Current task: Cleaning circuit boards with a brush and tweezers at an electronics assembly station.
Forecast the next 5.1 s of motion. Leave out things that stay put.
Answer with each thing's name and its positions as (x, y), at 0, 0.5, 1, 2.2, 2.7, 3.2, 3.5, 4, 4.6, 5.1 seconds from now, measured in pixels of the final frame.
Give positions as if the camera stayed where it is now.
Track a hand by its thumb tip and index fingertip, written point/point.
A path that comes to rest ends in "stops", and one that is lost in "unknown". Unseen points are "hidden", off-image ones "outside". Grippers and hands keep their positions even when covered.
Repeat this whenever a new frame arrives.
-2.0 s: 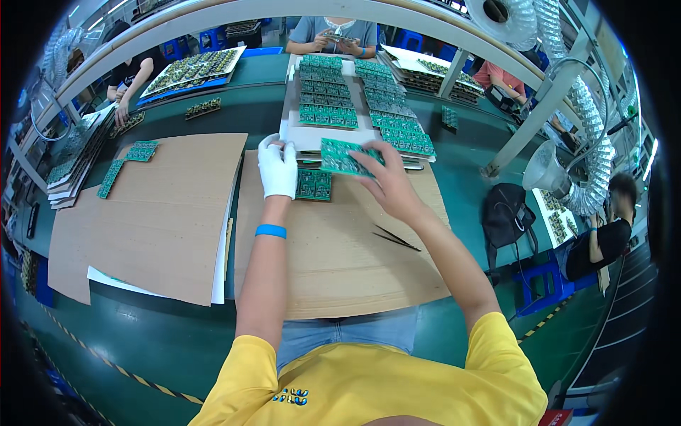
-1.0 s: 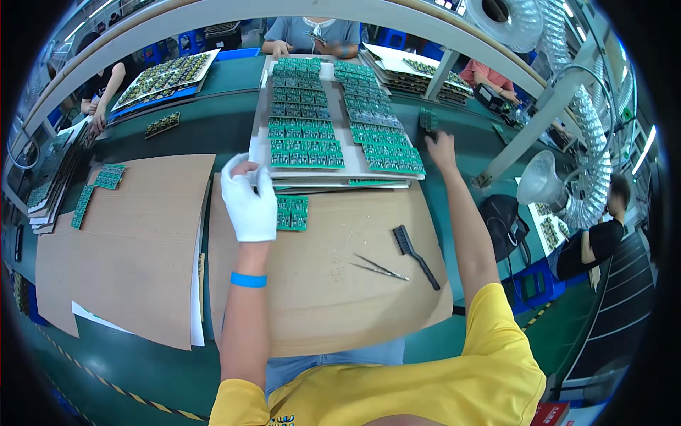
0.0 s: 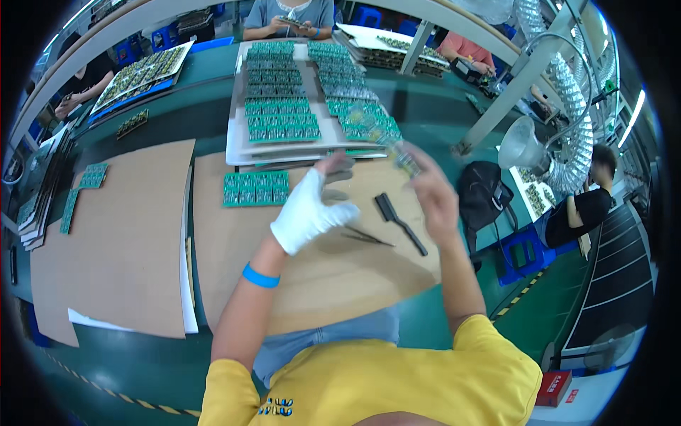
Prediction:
green circuit board panel: (385, 143) (280, 286) (282, 277) (262, 282) (272, 307) (284, 281) (292, 286) (284, 289) (286, 282) (291, 254)
black cleaning brush: (400, 223) (396, 219) (298, 289) (338, 270) (323, 273) (319, 288) (357, 241) (342, 247) (312, 233) (312, 233)
left hand: (355, 207)/(345, 166) (310, 295)/(275, 250) (317, 294)/(285, 252) (309, 293)/(276, 257) (323, 301)/(290, 262) (319, 298)/(286, 254) (310, 309)/(281, 260) (301, 315)/(275, 263) (287, 303)/(279, 257) (282, 273)/(278, 250)
right hand: (413, 188)/(401, 186) (405, 226)/(409, 215) (310, 289)/(297, 280) (346, 274)/(336, 264) (330, 279)/(316, 270) (334, 297)/(319, 292) (363, 250)/(357, 237) (351, 255)/(343, 240) (315, 286)/(315, 259) (326, 255)/(321, 240)

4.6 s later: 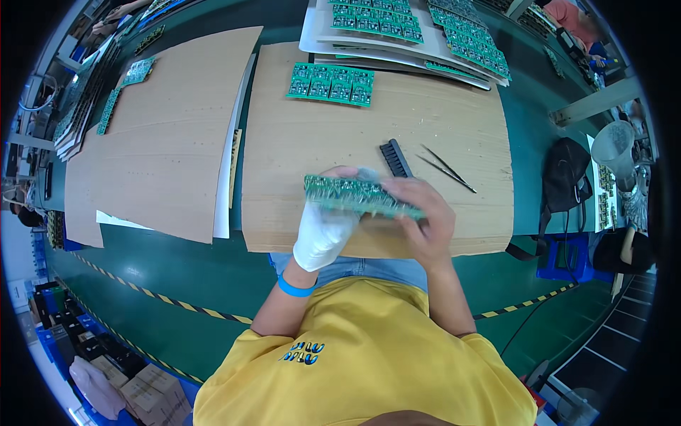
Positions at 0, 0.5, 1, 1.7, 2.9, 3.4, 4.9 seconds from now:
green circuit board panel: (362, 198) (368, 171) (369, 169) (368, 188) (452, 106) (393, 91) (393, 92)
left hand: (350, 226)/(350, 163) (349, 185)/(351, 153) (352, 186)/(355, 155) (366, 215)/(354, 174) (356, 219)/(361, 199) (351, 221)/(356, 204) (371, 223)/(360, 209)
right hand: (388, 211)/(399, 176) (412, 176)/(407, 156) (420, 173)/(409, 154) (445, 186)/(404, 190) (462, 120)/(471, 94) (399, 109)/(411, 78) (469, 91)/(465, 105)

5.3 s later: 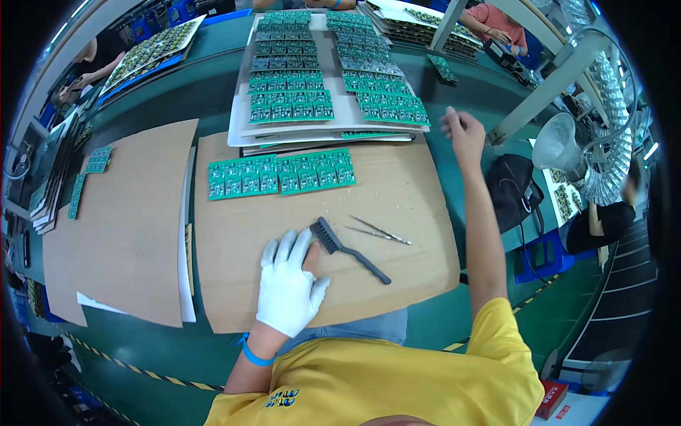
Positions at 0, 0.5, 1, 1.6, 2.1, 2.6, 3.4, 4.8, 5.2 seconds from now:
green circuit board panel: (442, 68) (425, 58) (416, 123) (246, 332) (248, 322) (262, 312) (264, 308) (265, 301) (250, 303)
black cleaning brush: (348, 250) (348, 250) (348, 250) (348, 250) (352, 250) (276, 302) (325, 269) (328, 264) (336, 260)
left hand: (324, 282)/(313, 248) (318, 254)/(307, 219) (301, 309)/(273, 255) (276, 347)/(251, 284) (278, 334)/(245, 273) (296, 318)/(259, 270) (301, 315)/(265, 271) (298, 312)/(260, 265) (287, 316)/(244, 267)
right hand: (448, 110)/(444, 119) (427, 71)/(431, 62) (445, 163)/(444, 130) (305, 322)/(290, 288) (357, 272)/(360, 263) (290, 322)/(267, 308) (333, 308)/(296, 292) (350, 287)/(324, 266) (355, 283)/(335, 268)

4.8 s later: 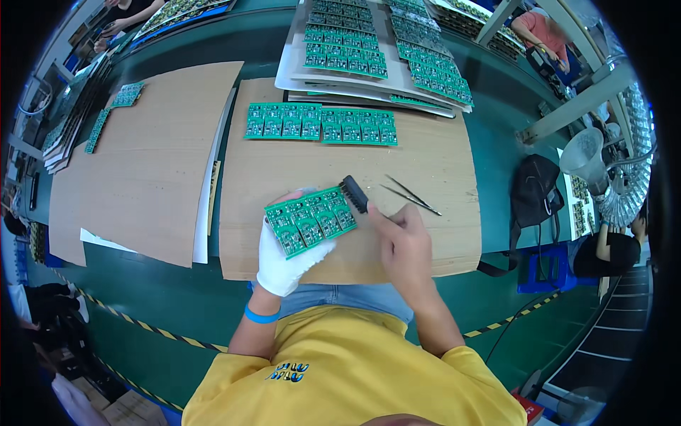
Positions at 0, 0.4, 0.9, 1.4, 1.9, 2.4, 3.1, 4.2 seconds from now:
green circuit board panel: (311, 220) (295, 218) (295, 220) (290, 222) (291, 225) (294, 223) (329, 202) (329, 206)
black cleaning brush: (366, 209) (376, 205) (374, 196) stops
left hand: (334, 248)/(301, 193) (323, 249)/(285, 191) (311, 255)/(280, 190) (310, 259)/(281, 192) (307, 260)/(281, 195) (306, 257)/(284, 192) (313, 227)/(311, 195) (308, 226)/(306, 210)
right hand: (389, 233)/(369, 203) (394, 229)/(380, 206) (334, 243)/(361, 173) (330, 243)/(362, 174) (330, 247)/(361, 179) (329, 243)/(358, 182) (370, 216)/(371, 198) (357, 236)/(361, 209)

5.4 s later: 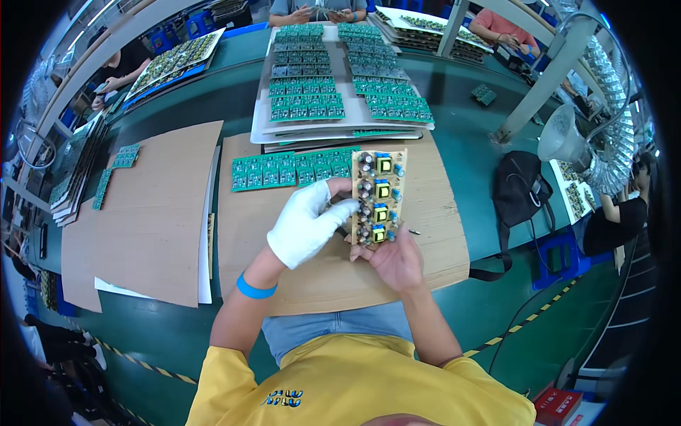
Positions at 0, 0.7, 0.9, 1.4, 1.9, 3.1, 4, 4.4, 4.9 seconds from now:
green circuit board panel: (379, 198) (396, 162) (388, 160) stops
green circuit board panel: (483, 95) (483, 95) (483, 95) (483, 95) (450, 74) (294, 261) (278, 258) stops
black cleaning brush: (329, 227) (329, 227) (329, 227) (329, 227) (329, 227) (344, 229) (305, 270) (340, 242) (323, 264)
left hand: (352, 208)/(359, 190) (338, 197)/(341, 181) (342, 199)/(344, 181) (344, 189)/(343, 171) (351, 200)/(352, 181) (325, 281)/(288, 229) (320, 278)/(292, 234) (323, 276)/(296, 233) (321, 276)/(290, 238)
right hand: (406, 221)/(362, 212) (411, 174)/(407, 154) (400, 170)/(395, 149) (448, 105)/(454, 98) (452, 84)/(458, 81) (359, 242)/(364, 231) (336, 281)/(306, 260) (352, 274)/(323, 250) (342, 286)/(310, 270)

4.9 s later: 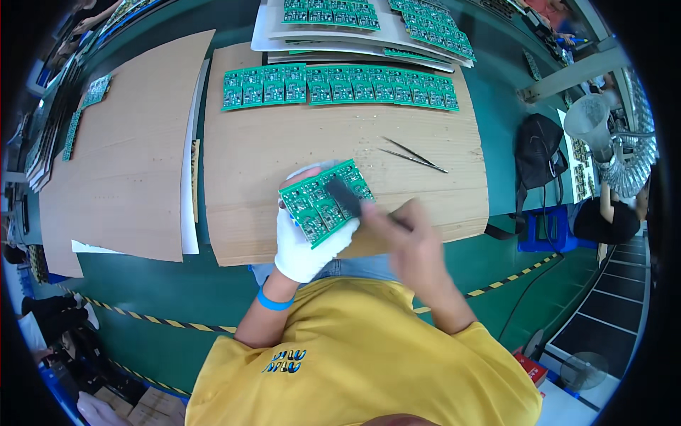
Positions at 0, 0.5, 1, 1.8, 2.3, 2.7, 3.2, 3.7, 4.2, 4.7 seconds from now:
green circuit board panel: (327, 202) (336, 199) (320, 196) (334, 192) (349, 170) (350, 171) (331, 190) (329, 203) stops
black cleaning brush: (363, 210) (350, 230) (417, 166) (405, 167) stops
metal tweezers: (415, 157) (415, 157) (415, 157) (415, 157) (415, 157) (415, 157) (416, 157) (425, 161) (368, 185) (367, 185)
left hand: (359, 227)/(323, 171) (367, 230)/(331, 169) (343, 233)/(311, 158) (329, 221)/(315, 159) (326, 202)/(326, 161) (326, 200)/(327, 159) (300, 180)/(314, 156) (309, 194)/(321, 175) (304, 192)/(323, 183) (304, 191)/(324, 183)
right hand: (385, 242)/(352, 219) (388, 248)/(357, 226) (426, 194)/(424, 167) (368, 210)/(380, 168) (402, 173)/(391, 173) (405, 170)/(392, 173) (422, 161)/(427, 154) (428, 181)/(432, 167) (381, 197)/(377, 188) (383, 197)/(375, 190)

